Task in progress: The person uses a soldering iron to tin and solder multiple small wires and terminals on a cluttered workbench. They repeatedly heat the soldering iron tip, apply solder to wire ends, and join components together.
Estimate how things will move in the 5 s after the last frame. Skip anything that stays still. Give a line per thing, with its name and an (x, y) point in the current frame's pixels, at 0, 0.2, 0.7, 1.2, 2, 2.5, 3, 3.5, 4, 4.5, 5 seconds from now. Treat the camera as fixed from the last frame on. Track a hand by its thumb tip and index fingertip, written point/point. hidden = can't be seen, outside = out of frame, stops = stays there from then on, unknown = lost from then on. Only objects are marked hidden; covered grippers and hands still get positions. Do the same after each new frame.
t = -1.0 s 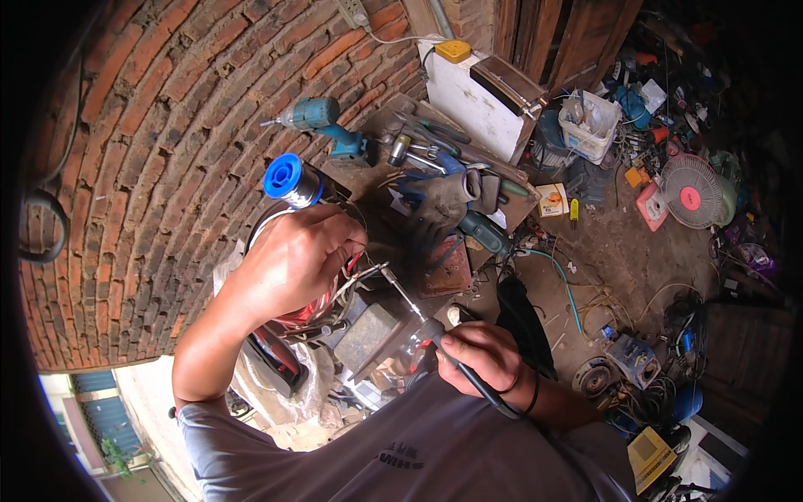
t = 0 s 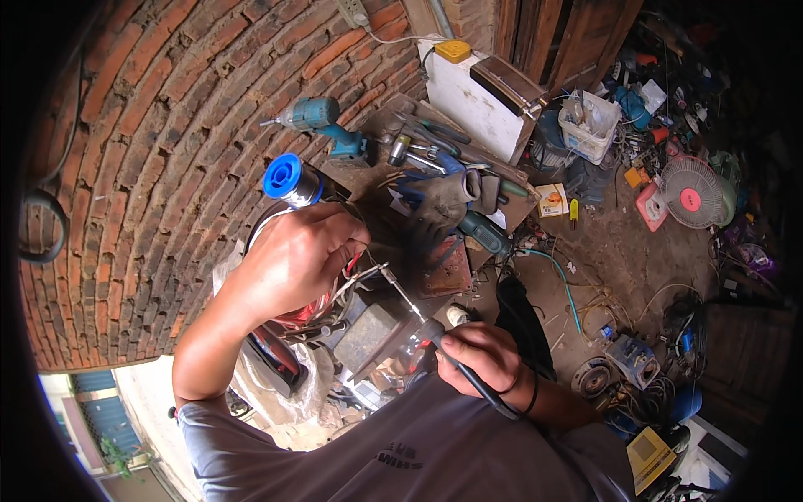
left hand: (343, 249)/(355, 238) (344, 249)/(355, 239) (346, 249)/(356, 239) (351, 246)/(352, 242) (355, 246)/(359, 242) stops

